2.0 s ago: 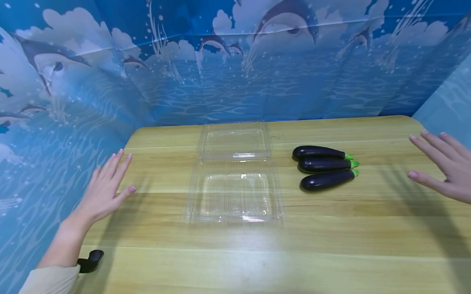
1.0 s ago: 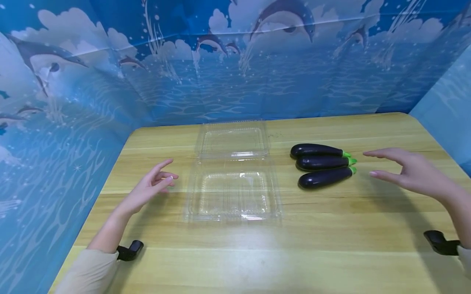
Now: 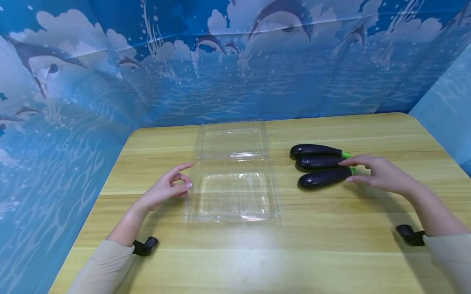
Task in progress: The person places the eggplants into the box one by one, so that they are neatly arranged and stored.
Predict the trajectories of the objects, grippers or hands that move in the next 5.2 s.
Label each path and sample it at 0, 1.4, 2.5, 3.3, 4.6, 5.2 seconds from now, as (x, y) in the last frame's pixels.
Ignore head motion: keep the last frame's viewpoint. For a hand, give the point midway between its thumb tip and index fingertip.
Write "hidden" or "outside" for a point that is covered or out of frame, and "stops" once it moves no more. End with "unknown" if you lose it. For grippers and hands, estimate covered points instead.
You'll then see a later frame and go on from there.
dark purple eggplant with green stem: (325, 178) (323, 179) (318, 178) (314, 171) (286, 163) (265, 163)
right hand: (350, 172) (344, 177) (340, 179) (337, 173) (307, 163) (286, 163)

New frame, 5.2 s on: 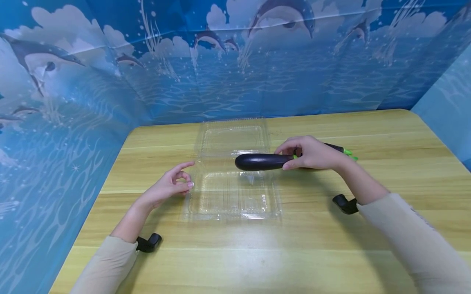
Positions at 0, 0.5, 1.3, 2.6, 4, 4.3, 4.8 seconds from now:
dark purple eggplant with green stem: (265, 162) (249, 165) (231, 170) (229, 176) stops
right hand: (286, 162) (268, 165) (247, 171) (245, 176) (274, 159) (286, 159) (307, 156)

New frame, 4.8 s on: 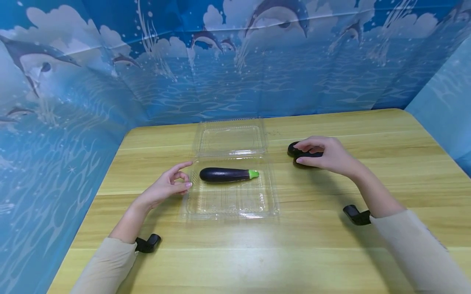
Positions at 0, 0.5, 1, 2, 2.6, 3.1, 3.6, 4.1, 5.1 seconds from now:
dark purple eggplant with green stem: (311, 159) (311, 159) (311, 159) (311, 159) (318, 164) (319, 166) (319, 161) (320, 161) (312, 163)
right hand: (304, 154) (323, 153) (336, 155) (341, 153) (339, 160) (337, 164) (338, 162) (337, 163) (330, 164)

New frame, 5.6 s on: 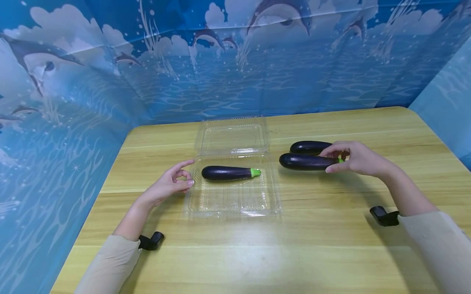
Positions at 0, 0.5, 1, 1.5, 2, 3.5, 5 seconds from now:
dark purple eggplant with green stem: (310, 163) (306, 161) (296, 160) (281, 162) (267, 164) (229, 178) (227, 184)
right hand: (331, 163) (327, 161) (317, 160) (302, 162) (286, 165) (246, 178) (243, 184)

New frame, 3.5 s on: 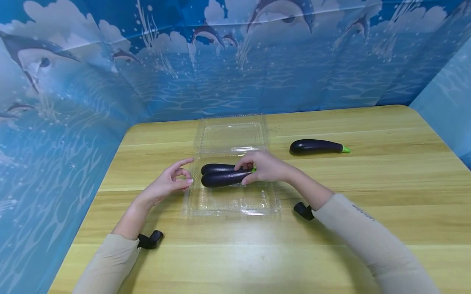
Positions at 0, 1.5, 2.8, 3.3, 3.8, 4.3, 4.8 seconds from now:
right hand: (245, 178) (243, 183) (252, 169) (263, 163) (276, 160) (292, 158) (309, 153)

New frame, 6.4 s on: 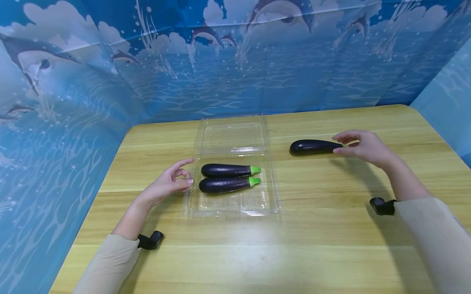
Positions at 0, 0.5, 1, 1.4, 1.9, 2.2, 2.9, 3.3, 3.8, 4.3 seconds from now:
dark purple eggplant with green stem: (316, 146) (316, 146) (316, 146) (317, 147) (316, 148) (315, 147) (313, 147) (311, 150) (313, 153) (311, 156)
right hand: (341, 144) (339, 144) (336, 146) (334, 146) (333, 147) (333, 147) (333, 147) (333, 149) (334, 151) (334, 153)

